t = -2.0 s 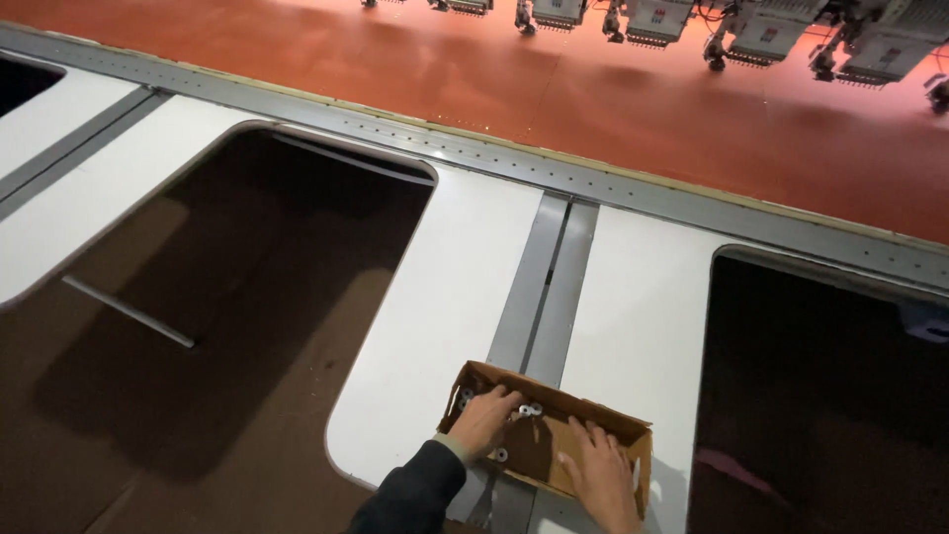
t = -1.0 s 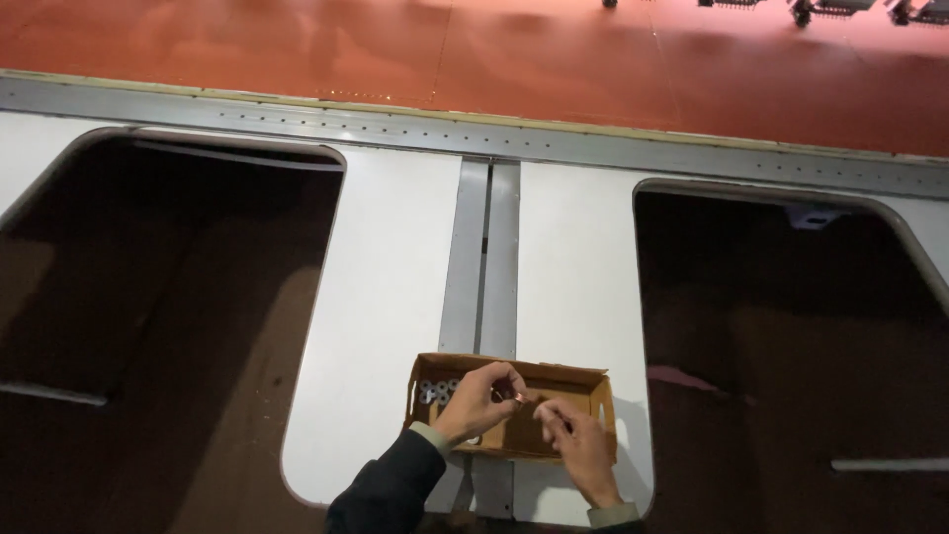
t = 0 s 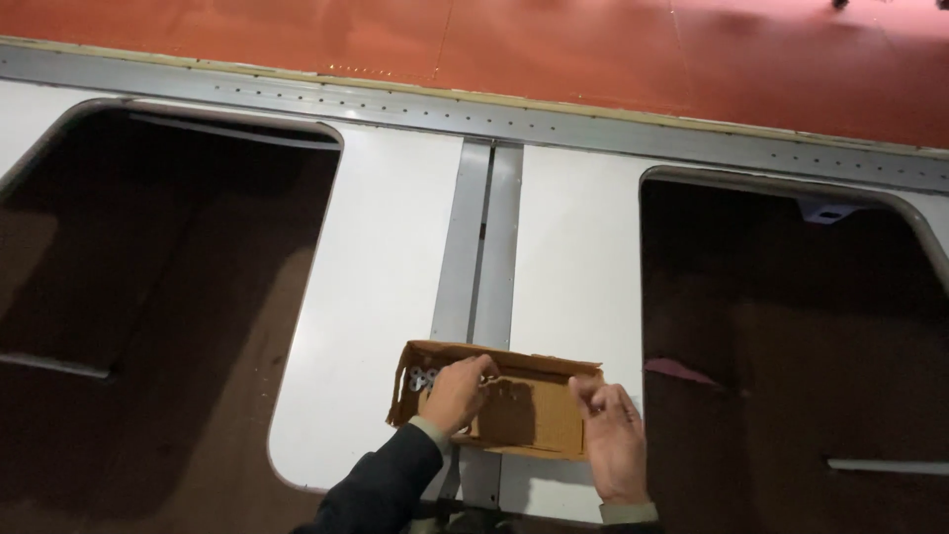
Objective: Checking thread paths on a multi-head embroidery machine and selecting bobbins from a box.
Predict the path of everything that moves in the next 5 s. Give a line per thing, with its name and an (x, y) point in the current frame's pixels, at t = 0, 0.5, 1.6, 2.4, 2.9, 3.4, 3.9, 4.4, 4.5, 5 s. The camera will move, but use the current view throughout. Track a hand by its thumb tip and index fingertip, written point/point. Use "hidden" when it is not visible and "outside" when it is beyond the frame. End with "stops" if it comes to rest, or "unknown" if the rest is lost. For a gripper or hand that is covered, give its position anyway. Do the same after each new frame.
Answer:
small metal bobbin: (489, 378) (533, 375) stops
small metal bobbin: hidden hidden (510, 382) (534, 386) stops
small metal bobbin: hidden hidden hidden hidden (510, 381) (529, 426) stops
small metal bobbin: hidden hidden hidden hidden hidden hidden (511, 383) (516, 380) (509, 383) (562, 395)
left hand: (490, 385)/(493, 379) (481, 388)/(484, 388) (519, 389)/(518, 373) (456, 403)/(479, 372) (506, 386)/(513, 362) (487, 389)/(497, 371) (515, 384)/(516, 367) (520, 381)/(520, 363) (513, 383)/(516, 366) (466, 399)/(457, 403)
right hand: (612, 392)/(598, 410) (617, 380)/(601, 390) (556, 379)/(533, 379) (669, 385)/(654, 400) (508, 397)/(511, 356) (578, 387)/(561, 407) (549, 386)/(536, 397) (527, 391)/(517, 397) (548, 386)/(536, 397) (627, 374)/(612, 383)

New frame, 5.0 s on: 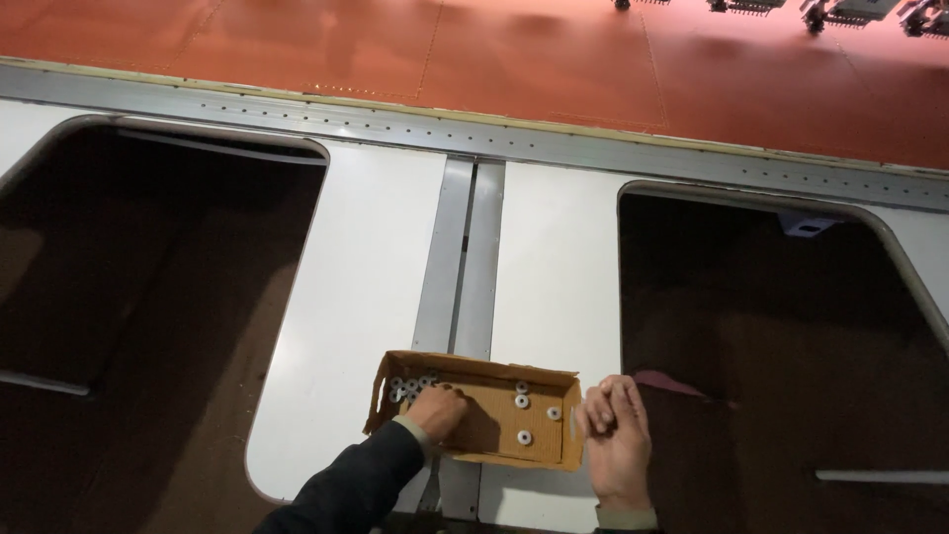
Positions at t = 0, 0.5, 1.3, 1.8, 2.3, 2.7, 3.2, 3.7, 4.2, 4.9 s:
small metal bobbin: hidden (489, 412) (499, 399) (503, 400) (511, 400) (511, 400) (511, 400) hidden hidden hidden
small metal bobbin: hidden hidden hidden hidden hidden hidden hidden (509, 403) (520, 410) (490, 390)
left hand: (457, 415)/(449, 420) (480, 421)/(483, 412) (499, 400)/(504, 383) (505, 404)/(506, 385) (442, 396)/(451, 385) (422, 397)/(431, 379) (425, 379)/(422, 387) (507, 407)/(514, 385) (524, 413)/(521, 389) (469, 399)/(478, 386)
right hand: (617, 387)/(602, 397) (523, 410)/(527, 361) (517, 398)/(513, 417) (520, 399)/(513, 415) (619, 391)/(604, 401) (587, 400)/(593, 428) (575, 368)/(553, 387) (514, 412)/(514, 414) (530, 409)/(525, 417) (588, 400)/(585, 402)

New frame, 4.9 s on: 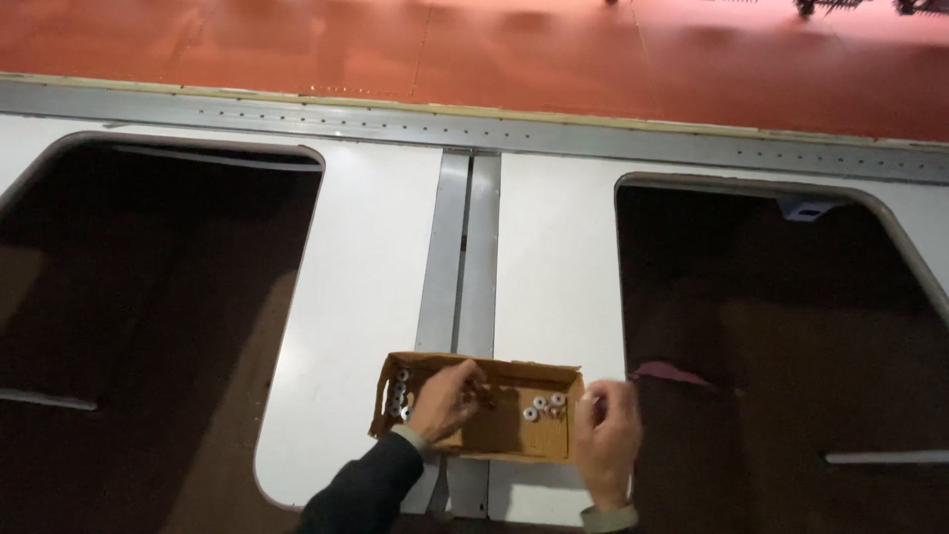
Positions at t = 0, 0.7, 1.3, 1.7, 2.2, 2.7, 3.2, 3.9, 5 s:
left hand: (468, 398)/(475, 385) (406, 397)/(388, 393) (463, 401)/(465, 392) (413, 388)/(408, 395) (409, 396)/(412, 383) (470, 398)/(479, 380) (421, 395)/(423, 392) (449, 401)/(458, 384) (494, 387)/(490, 381)
right hand: (585, 395)/(582, 396) (567, 378)/(560, 373) (502, 401)/(495, 415) (552, 385)/(539, 397) (538, 377)/(524, 376) (480, 398)/(483, 425) (596, 376)/(577, 383) (470, 397)/(478, 353) (494, 377)/(488, 392)

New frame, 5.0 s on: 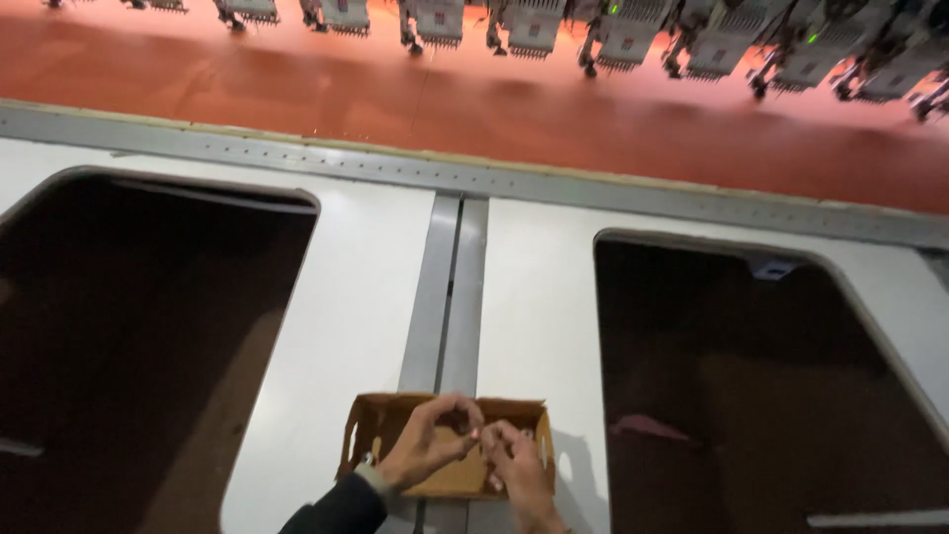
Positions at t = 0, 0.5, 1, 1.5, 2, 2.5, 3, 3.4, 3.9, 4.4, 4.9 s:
left hand: (483, 435)/(479, 429) (487, 431)/(486, 429) (479, 426)/(479, 422) (477, 424)/(477, 416) (474, 435)/(473, 428) (415, 442)/(430, 421) (386, 450)/(378, 455) (387, 451)/(399, 434) (469, 426)/(468, 423) (469, 425)/(464, 420) (406, 437)/(404, 437)
right hand: (482, 427)/(475, 443) (494, 425)/(489, 440) (514, 421)/(503, 428) (485, 434)/(480, 416) (486, 436)/(483, 426) (550, 417)/(543, 415) (548, 425)/(546, 424) (527, 439)/(562, 469) (497, 423)/(495, 386) (504, 424)/(498, 449) (553, 403)/(536, 414)

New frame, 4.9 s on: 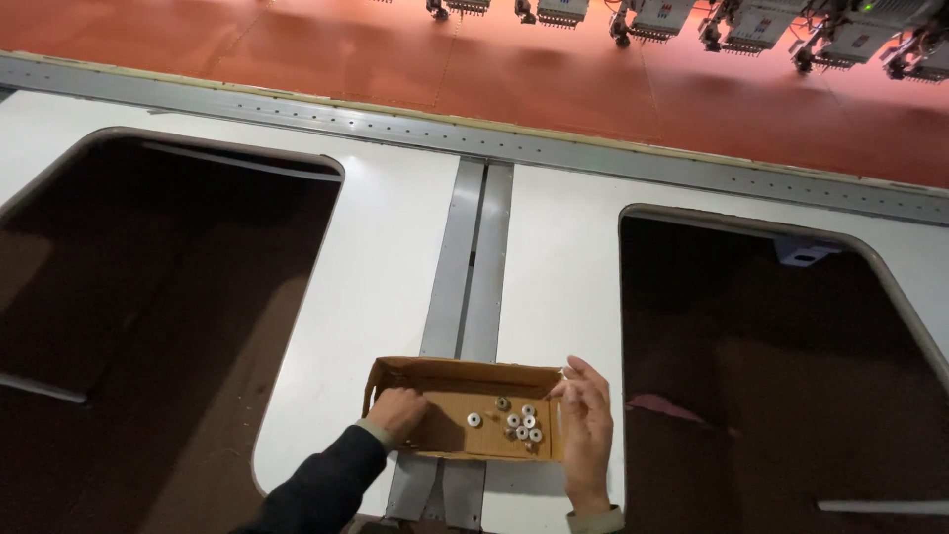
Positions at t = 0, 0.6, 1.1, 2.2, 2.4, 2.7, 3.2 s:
small metal bobbin: hidden (480, 415) (448, 442) (448, 442) (448, 442) hidden hidden
left hand: (421, 411)/(420, 411) (479, 415)/(487, 392) (402, 417)/(394, 421) (474, 413)/(476, 381) (473, 414)/(478, 387) (449, 418)/(461, 399) (400, 446)/(390, 445)
right hand: (570, 387)/(552, 397) (474, 426)/(470, 400) (520, 403)/(505, 420) (475, 416)/(477, 400) (478, 409)/(479, 412) (526, 406)/(517, 414) (595, 392)/(582, 404)

